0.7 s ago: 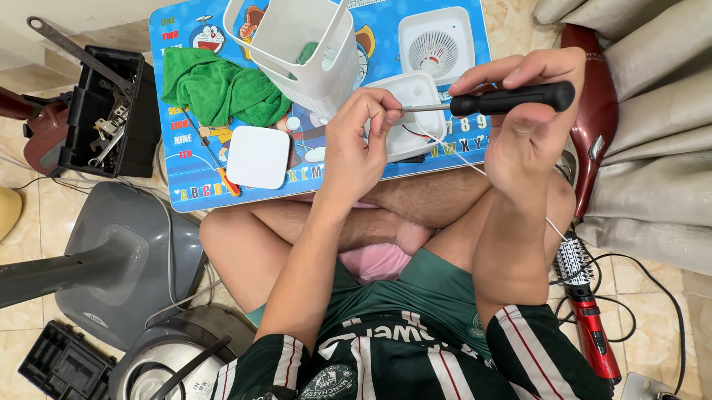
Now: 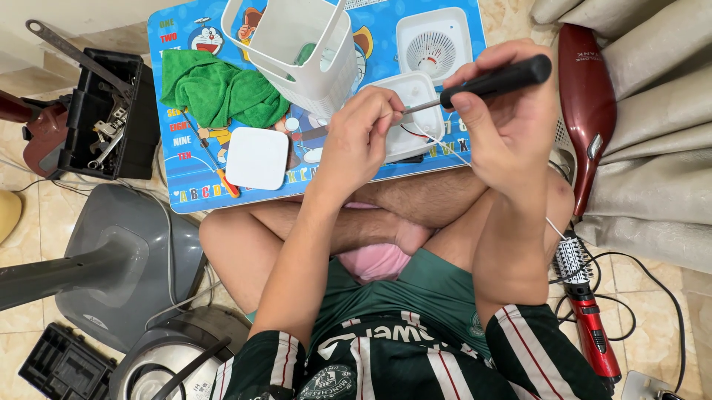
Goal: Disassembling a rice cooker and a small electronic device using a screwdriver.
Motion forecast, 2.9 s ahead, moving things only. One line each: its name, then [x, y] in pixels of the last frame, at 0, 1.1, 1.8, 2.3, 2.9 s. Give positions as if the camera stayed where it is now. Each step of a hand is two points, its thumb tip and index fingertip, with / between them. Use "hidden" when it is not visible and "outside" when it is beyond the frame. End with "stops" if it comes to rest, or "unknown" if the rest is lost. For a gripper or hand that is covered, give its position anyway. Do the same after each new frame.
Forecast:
black-handled screwdriver: [476, 90] [442, 80] [433, 80] [423, 79] [421, 85]
left hand: [373, 121]/[376, 132] [394, 128]/[387, 133] stops
right hand: [455, 87]/[484, 64] [418, 81]/[433, 58] [409, 89]/[443, 45] [407, 87]/[443, 56] [404, 86]/[441, 70]

